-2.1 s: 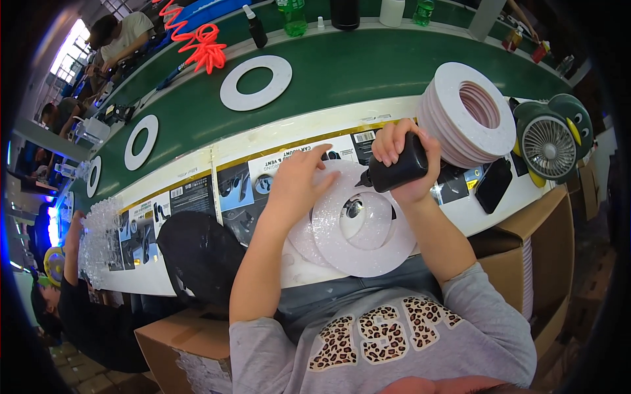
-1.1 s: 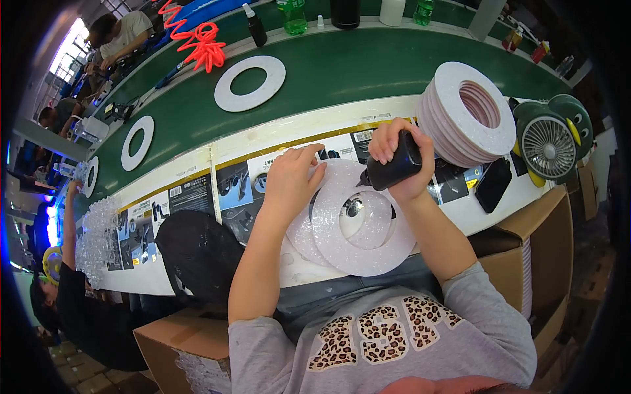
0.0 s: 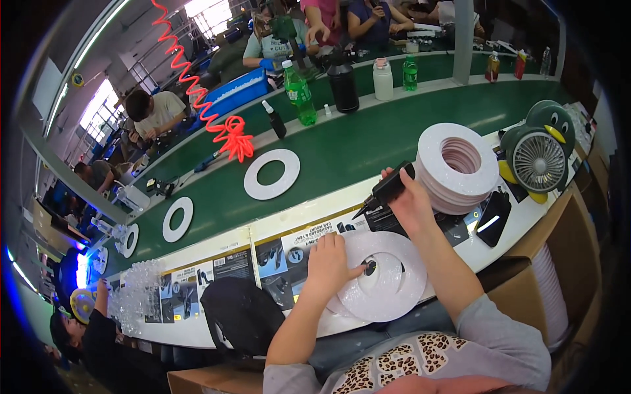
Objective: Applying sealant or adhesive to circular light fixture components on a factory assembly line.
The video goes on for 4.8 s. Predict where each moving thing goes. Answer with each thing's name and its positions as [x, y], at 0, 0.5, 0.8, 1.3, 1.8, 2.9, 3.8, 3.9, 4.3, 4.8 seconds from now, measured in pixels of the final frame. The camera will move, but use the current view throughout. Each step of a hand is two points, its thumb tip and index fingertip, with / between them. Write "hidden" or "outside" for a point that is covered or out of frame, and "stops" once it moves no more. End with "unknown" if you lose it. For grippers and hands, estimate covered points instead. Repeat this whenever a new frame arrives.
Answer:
black glue bottle: [389, 187] [384, 184] [386, 185] [381, 193] [374, 205] [373, 206] [374, 207] [374, 207] [375, 208] [370, 212]
white glittery ring: [382, 276] [359, 269] [346, 277] [349, 273] hidden [347, 275] hidden hidden hidden [348, 275]
left hand: [359, 266]/[341, 243] [341, 257]/[329, 235] stops
right hand: [403, 170]/[394, 168] [395, 171]/[386, 168] [393, 175]/[386, 168] [376, 195]/[377, 177] [366, 211]/[371, 193] [363, 212]/[368, 194] unknown

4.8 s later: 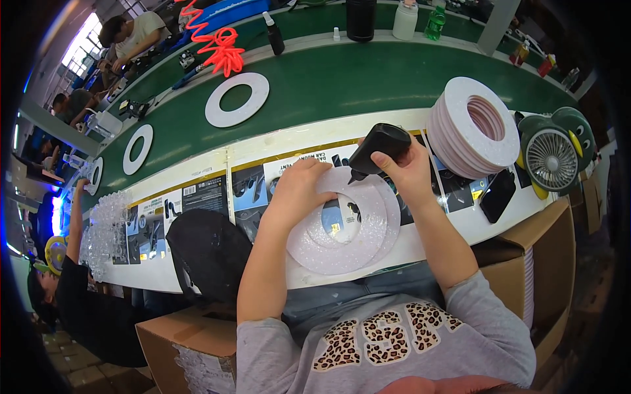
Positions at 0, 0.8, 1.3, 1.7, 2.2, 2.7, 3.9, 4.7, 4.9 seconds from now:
black glue bottle: [379, 151] [372, 155] [373, 153] [377, 151] [369, 157] hidden [386, 135] [382, 147] [378, 148]
left hand: [332, 197]/[328, 168] [331, 197]/[328, 168] [330, 197]/[327, 166] [323, 200]/[316, 172] [329, 197]/[326, 171] [330, 199]/[325, 172] [313, 171]/[305, 164] [307, 171]/[298, 167] [306, 171]/[299, 166]
right hand: [370, 155]/[376, 134] [362, 162]/[368, 138] [362, 159]/[369, 137] [372, 153]/[376, 133] [358, 163]/[364, 140] unknown

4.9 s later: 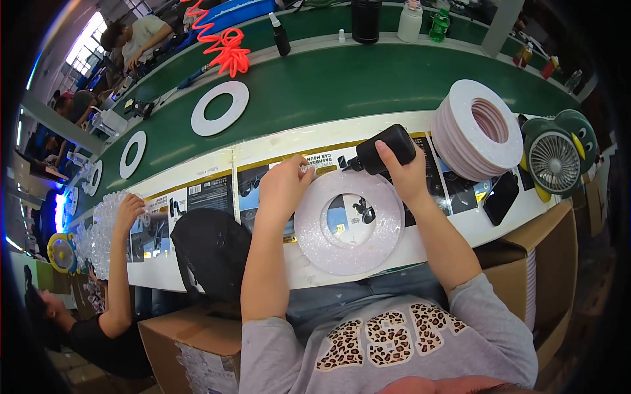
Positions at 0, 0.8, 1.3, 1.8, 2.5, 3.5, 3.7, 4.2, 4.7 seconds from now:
black glue bottle: [384, 150] [380, 151] [383, 150] [370, 158] stops
right hand: [378, 145]/[379, 144] [374, 148]/[374, 147] [377, 145]/[378, 146] [364, 156]/[366, 151] [362, 156]/[366, 151] [367, 158]/[368, 157] stops

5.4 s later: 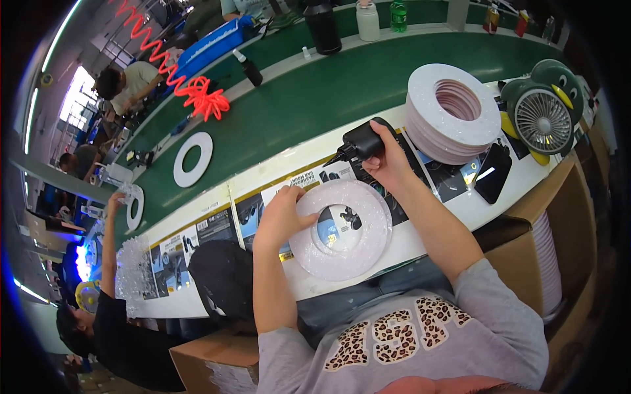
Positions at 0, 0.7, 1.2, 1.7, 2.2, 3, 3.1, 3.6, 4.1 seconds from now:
black glue bottle: [363, 142] [364, 137] [364, 136] [365, 139] [368, 143] [352, 161] [352, 161] [352, 161] [357, 156]
white glittery ring: [338, 230] [312, 213] [270, 120] [261, 127] stops
left hand: [315, 218]/[303, 196] [273, 190]/[276, 191] [247, 146]/[250, 155] [323, 214]/[307, 193] [314, 210]/[298, 191] [329, 214]/[316, 191] stops
right hand: [373, 121]/[368, 135] [376, 116]/[365, 129] [376, 117]/[365, 130] [374, 118]/[366, 133] [368, 128]/[368, 136] [342, 161]/[347, 158] [342, 161]/[346, 157] [341, 161]/[347, 157] [347, 155]/[353, 154]

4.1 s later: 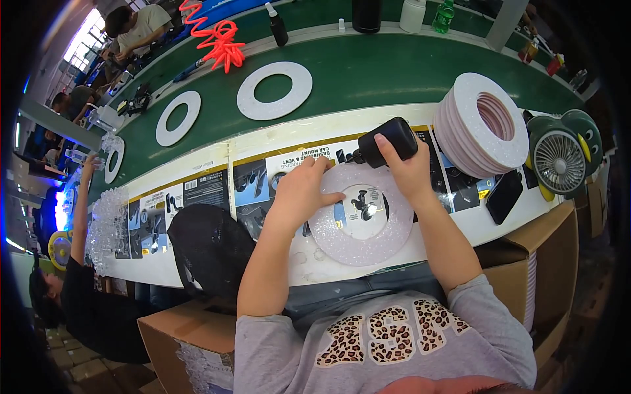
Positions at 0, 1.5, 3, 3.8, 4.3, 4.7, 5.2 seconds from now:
black glue bottle: [385, 143] [388, 141] [383, 142] [384, 141] [375, 149] stops
white glittery ring: [361, 213] [360, 213] hidden hidden hidden [353, 200] [353, 200]
right hand: [377, 139]/[380, 140] [380, 135]/[384, 136] [376, 138]/[380, 145] [377, 137]/[382, 146] [368, 147]/[370, 150] stops

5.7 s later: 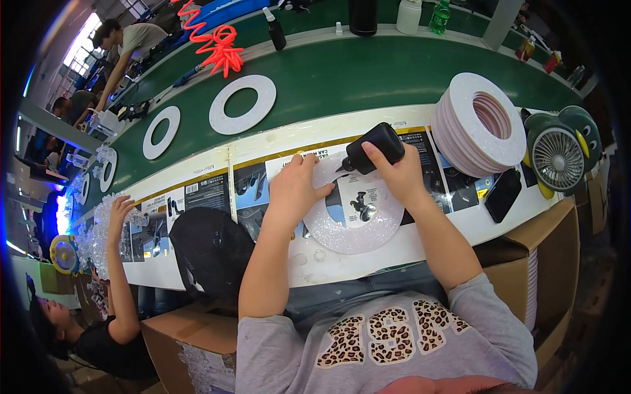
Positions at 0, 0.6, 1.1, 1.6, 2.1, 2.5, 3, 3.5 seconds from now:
black glue bottle: [373, 150] [390, 137] [388, 138] [387, 137] [398, 131] stops
white glittery ring: [352, 201] [340, 191] stops
left hand: [328, 188]/[314, 164] [314, 177]/[299, 155] stops
right hand: [364, 148]/[369, 153] [382, 134]/[385, 139] [379, 133]/[384, 141] [380, 132]/[386, 146] [392, 123]/[394, 133] stops

